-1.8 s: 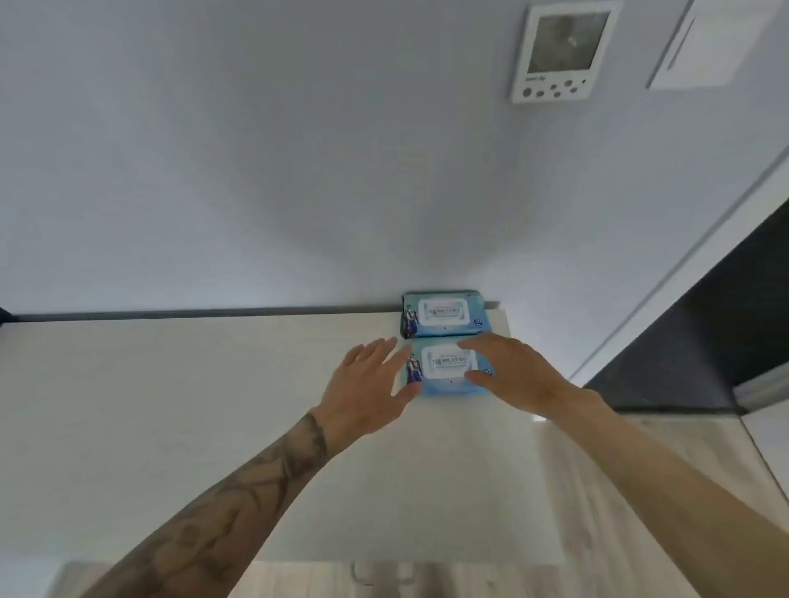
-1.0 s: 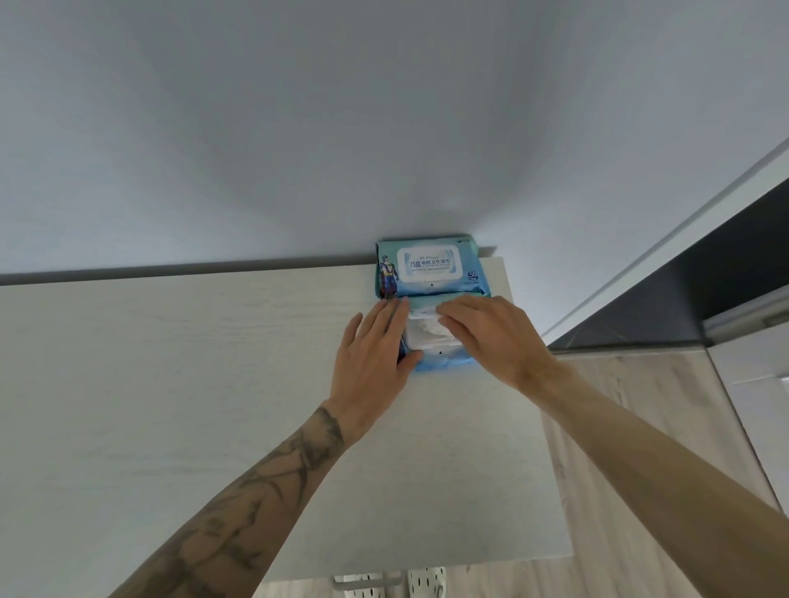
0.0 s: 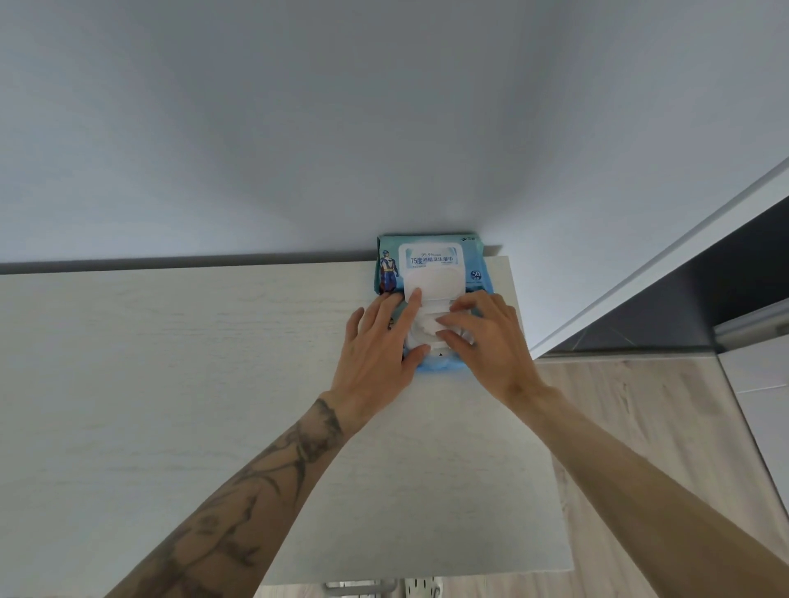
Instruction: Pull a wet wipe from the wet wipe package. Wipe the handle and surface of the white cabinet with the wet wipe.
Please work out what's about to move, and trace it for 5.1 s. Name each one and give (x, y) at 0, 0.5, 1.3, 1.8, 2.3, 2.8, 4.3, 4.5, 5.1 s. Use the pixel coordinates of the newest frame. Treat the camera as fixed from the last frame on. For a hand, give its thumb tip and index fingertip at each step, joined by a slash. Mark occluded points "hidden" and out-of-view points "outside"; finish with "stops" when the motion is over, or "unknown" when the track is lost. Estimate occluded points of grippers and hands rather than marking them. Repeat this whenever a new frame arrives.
white wet wipe: (433, 325) (438, 325) (495, 271) (500, 273) (487, 297) (501, 323) outside outside outside
left hand: (424, 342)/(408, 285) (428, 339)/(409, 284) (430, 337)/(399, 273) (433, 332)/(424, 312) (437, 343)/(428, 320) (434, 337)/(438, 320) outside/(277, 568) (286, 585)/(278, 554) (276, 558)/(270, 558)
right hand: (445, 337)/(446, 322) (453, 318)/(456, 314) (544, 257)/(548, 251) (551, 259)/(553, 254) (531, 284)/(535, 282) (552, 305)/(552, 300) outside outside outside

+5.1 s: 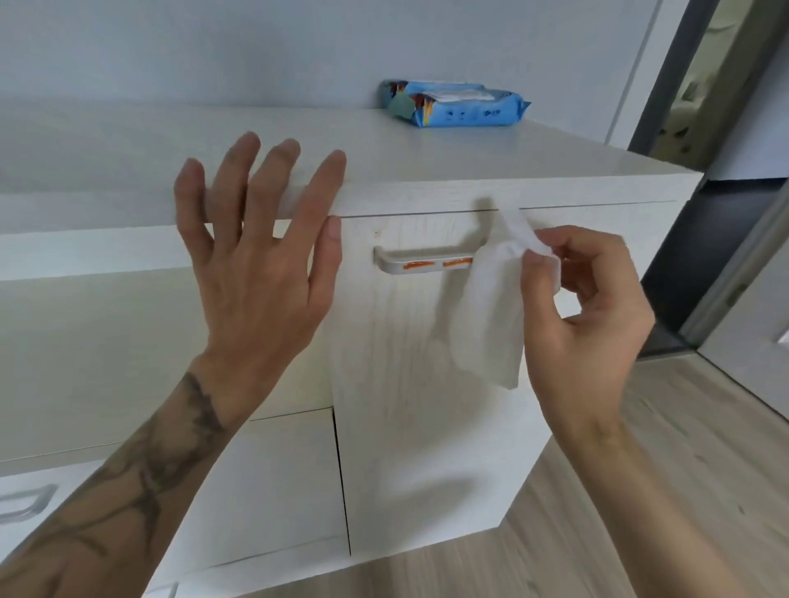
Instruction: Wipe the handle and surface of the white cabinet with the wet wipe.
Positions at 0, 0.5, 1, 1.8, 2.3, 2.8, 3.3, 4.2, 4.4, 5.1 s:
white wet wipe: (493, 302) (478, 298) (476, 302) (468, 303) (452, 301) (413, 300) (422, 303) (428, 304) (385, 301) (388, 303)
left hand: (310, 211)/(312, 154) (309, 204)/(305, 144) (310, 205)/(303, 145) (312, 205)/(305, 148) (314, 207)/(307, 147) (318, 217)/(296, 138) (312, 221)/(259, 151) stops
right hand: (541, 257)/(542, 244) (492, 258)/(499, 243) (476, 256)/(479, 241) (482, 251)/(482, 238) (473, 263)/(476, 249) (429, 264)/(428, 250) (440, 261)/(442, 249) (449, 253)/(451, 252) (406, 258)/(407, 254) (405, 258)/(407, 252)

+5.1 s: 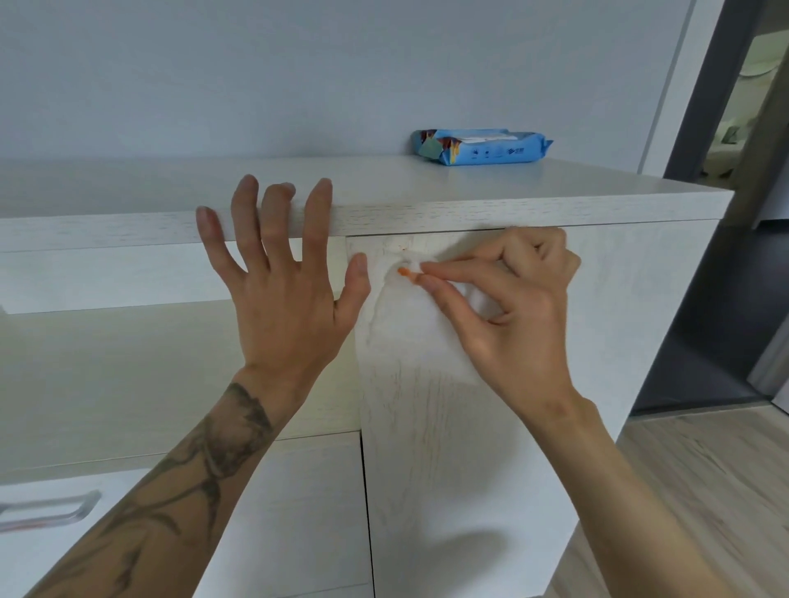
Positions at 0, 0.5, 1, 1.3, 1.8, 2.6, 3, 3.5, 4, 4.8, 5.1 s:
white wet wipe: (413, 314) (395, 317) (391, 311) (390, 311) (408, 315) (522, 308) (508, 309) (521, 312) (515, 314) (413, 306) (417, 312)
right hand: (429, 271)/(432, 266) (414, 267)/(419, 262) (402, 257)/(406, 266) (404, 260)/(406, 265) (423, 275)/(425, 269) (538, 257)/(538, 248) (521, 280)/(519, 262) (535, 269)/(530, 256) (519, 279)/(520, 263) (415, 270)/(411, 271) (422, 269)/(421, 269)

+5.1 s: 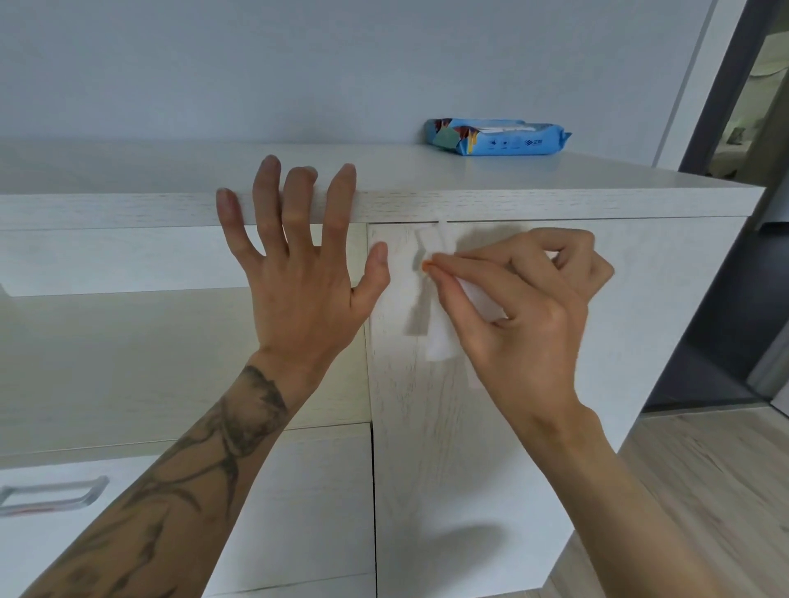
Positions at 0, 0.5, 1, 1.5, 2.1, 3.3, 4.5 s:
white wet wipe: (440, 302) (510, 310) (546, 292) (528, 293) (318, 416) (66, 510) (22, 531)
left hand: (371, 231)/(331, 167) (371, 230)/(332, 166) (369, 230)/(328, 167) (365, 228)/(323, 164) (210, 396)/(189, 345) outside outside
right hand: (447, 259)/(446, 258) (512, 266)/(512, 260) (552, 262)/(555, 251) (557, 272)/(549, 264) (328, 379)/(328, 369) (86, 509)/(71, 496) (32, 512)/(30, 503)

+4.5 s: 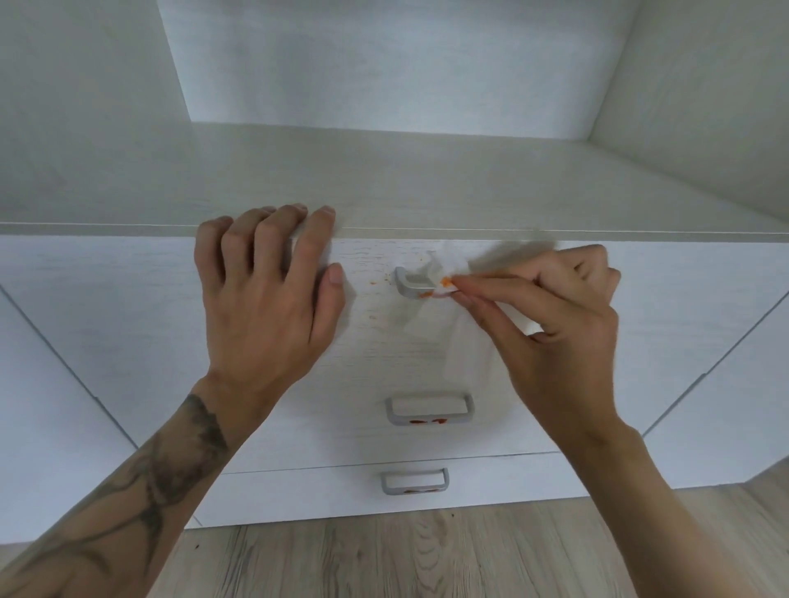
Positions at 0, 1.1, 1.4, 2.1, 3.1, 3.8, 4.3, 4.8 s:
white wet wipe: (454, 314) (413, 311) (396, 318) (388, 317) (404, 312) (430, 307) (524, 299) (516, 293)
right hand: (466, 291)/(465, 280) (443, 291)/(435, 282) (406, 283)/(406, 278) (399, 279)/(401, 279) (419, 288)/(420, 288) (452, 293)/(452, 284) (554, 281)/(548, 271) (523, 296)/(542, 261)

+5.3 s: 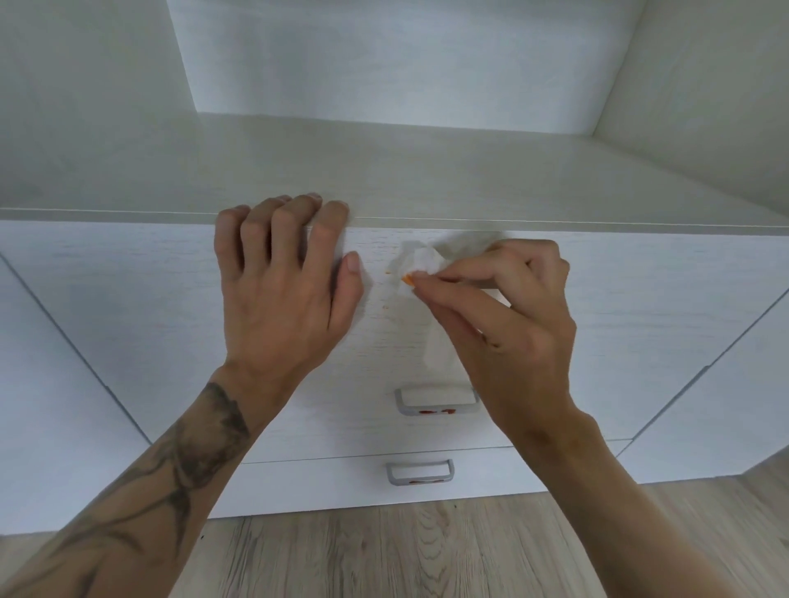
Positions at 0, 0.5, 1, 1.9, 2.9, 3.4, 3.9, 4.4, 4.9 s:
white wet wipe: (432, 302) (427, 295) (427, 289) (522, 310) (514, 395) (460, 417) (432, 419) (441, 417) (434, 404)
left hand: (334, 244)/(316, 205) (337, 244)/(316, 204) (335, 242)/(314, 202) (334, 244)/(316, 203) (327, 287)/(313, 217) (339, 377)/(328, 331) stops
right hand: (431, 283)/(431, 277) (420, 267)/(420, 279) (418, 267)/(419, 278) (532, 295)/(542, 282) (527, 369)/(531, 360) (469, 414)/(468, 395) (450, 411)/(449, 397) (455, 409)/(456, 396) (448, 400)/(449, 394)

